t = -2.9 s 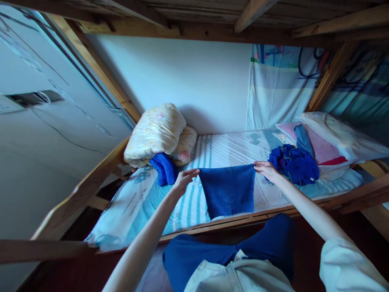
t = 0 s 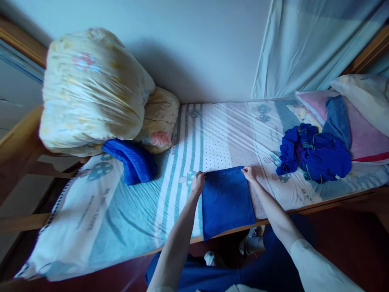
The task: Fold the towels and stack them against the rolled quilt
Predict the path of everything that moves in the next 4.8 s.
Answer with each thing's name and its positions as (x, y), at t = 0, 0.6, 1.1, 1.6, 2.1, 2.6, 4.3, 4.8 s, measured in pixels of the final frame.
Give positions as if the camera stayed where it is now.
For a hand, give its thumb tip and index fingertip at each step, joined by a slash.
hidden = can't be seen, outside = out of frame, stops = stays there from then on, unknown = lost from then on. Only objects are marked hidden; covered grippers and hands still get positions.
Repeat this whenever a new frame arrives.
dark blue square towel: (227, 200) (227, 201) (226, 197) (226, 192) (226, 190) (226, 193) (228, 197) (228, 198)
left hand: (205, 175)/(208, 174) (204, 173)/(206, 173) (202, 170)/(203, 166) (215, 175)/(208, 166) (217, 208)/(212, 197) (204, 226)/(202, 215) (204, 230)/(203, 225) (208, 226)/(205, 225)
right hand: (241, 169)/(241, 170) (242, 166)/(242, 167) (242, 165)/(241, 162) (231, 172)/(235, 162) (232, 202)/(233, 189) (252, 213)/(250, 204) (255, 219)/(254, 218) (254, 222)/(254, 222)

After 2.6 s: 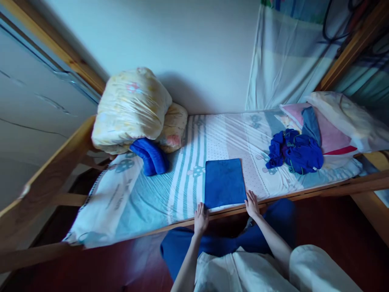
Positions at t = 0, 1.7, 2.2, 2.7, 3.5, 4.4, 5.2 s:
left hand: (206, 209)/(204, 201) (206, 211)/(205, 208) (210, 209)/(207, 209) (208, 207)/(208, 204) (207, 199)/(206, 199) (206, 201)/(205, 202) (215, 205)/(215, 196)
right hand: (246, 198)/(244, 191) (248, 201)/(247, 201) (247, 203)/(247, 204) (247, 201)/(246, 198) (245, 190)/(245, 189) (244, 190)/(245, 192) (241, 196)/(239, 190)

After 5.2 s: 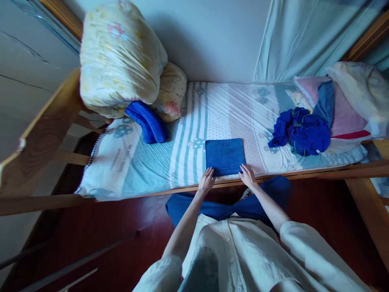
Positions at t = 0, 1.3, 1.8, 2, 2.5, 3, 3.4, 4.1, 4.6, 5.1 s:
dark blue square towel: (226, 157) (225, 161) (225, 158) (226, 161) (225, 163) (225, 163) (226, 163) (226, 162) (225, 162) (226, 167)
left hand: (214, 177)/(214, 169) (210, 179)/(215, 175) (208, 169)/(207, 168) (207, 170)/(205, 170) (207, 172)/(205, 173) (207, 173)/(205, 174) (205, 174)/(206, 171) (211, 178)/(215, 169) (211, 176)/(214, 170) (210, 181)/(215, 175)
right hand: (240, 172)/(239, 166) (243, 174)/(238, 171) (241, 166)/(242, 166) (242, 165)/(244, 168) (242, 167)/(247, 171) (242, 168)/(246, 172) (244, 168)/(245, 167) (243, 173)/(238, 167) (242, 173)/(238, 167) (243, 176)/(238, 173)

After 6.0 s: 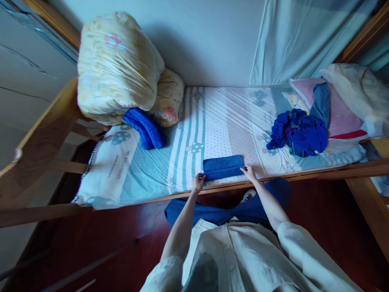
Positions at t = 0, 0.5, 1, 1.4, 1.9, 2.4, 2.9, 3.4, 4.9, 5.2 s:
dark blue square towel: (224, 168) (224, 170) (223, 170) (223, 169) (224, 169) (224, 175) (223, 173) (223, 172) (223, 170) (215, 166)
left hand: (205, 174)/(204, 174) (206, 175)/(204, 175) (203, 177)/(203, 175) (214, 183)/(214, 174) (212, 178)/(215, 171) (210, 188)/(214, 179) (206, 180)/(209, 174) (205, 172)/(204, 173) (210, 171)/(206, 169) (210, 167)/(209, 162)
right hand: (240, 167)/(241, 167) (240, 169)/(241, 170) (241, 169)/(242, 169) (238, 177)/(235, 170) (239, 173)/(234, 167) (241, 180)/(236, 175) (238, 173)/(237, 169) (237, 165)/(239, 167) (238, 172)/(240, 162) (217, 173)/(215, 155)

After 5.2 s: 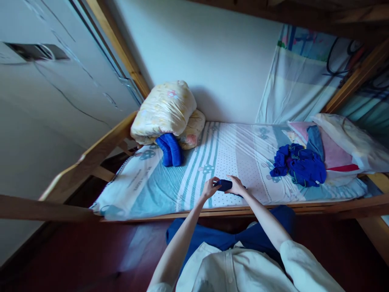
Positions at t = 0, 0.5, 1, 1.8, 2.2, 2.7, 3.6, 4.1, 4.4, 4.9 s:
dark blue square towel: (224, 185) (212, 184) (199, 175) (172, 156) (167, 153) stops
long royal blue towel: (281, 161) (281, 161) (281, 161) (281, 161) (281, 161) (281, 161) (281, 161) (281, 161) (277, 166) (270, 174)
left hand: (220, 185)/(219, 181) (209, 181)/(203, 170) (206, 190)/(198, 183) (178, 166)/(171, 164) (173, 164)/(166, 160) (173, 163)/(166, 160) (217, 210)/(222, 198) (225, 206)/(229, 195) stops
right hand: (225, 192)/(225, 175) (204, 181)/(209, 181) (189, 174)/(197, 173) (158, 153)/(166, 151) (154, 152)/(162, 150) (154, 152)/(160, 150) (253, 176)/(257, 173) (271, 176)/(273, 174) unknown

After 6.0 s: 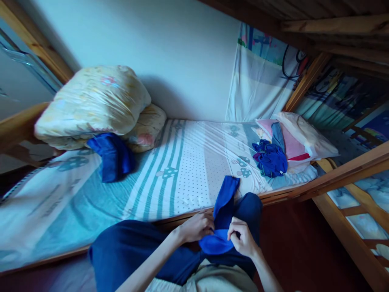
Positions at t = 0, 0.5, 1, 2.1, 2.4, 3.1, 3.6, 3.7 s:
long royal blue towel: (223, 219) (232, 233) (244, 224) (182, 228) (178, 224) (193, 157) (193, 176) (193, 177)
left hand: (216, 234)/(215, 237) (222, 232)/(223, 232) (178, 210)/(179, 211) unknown
right hand: (230, 231)/(229, 244) (247, 229)/(249, 237) (285, 228)/(287, 223) (286, 201)/(284, 203) (274, 186)/(274, 187) (253, 154)/(250, 152) (241, 177)/(238, 176) (241, 180)/(238, 180)

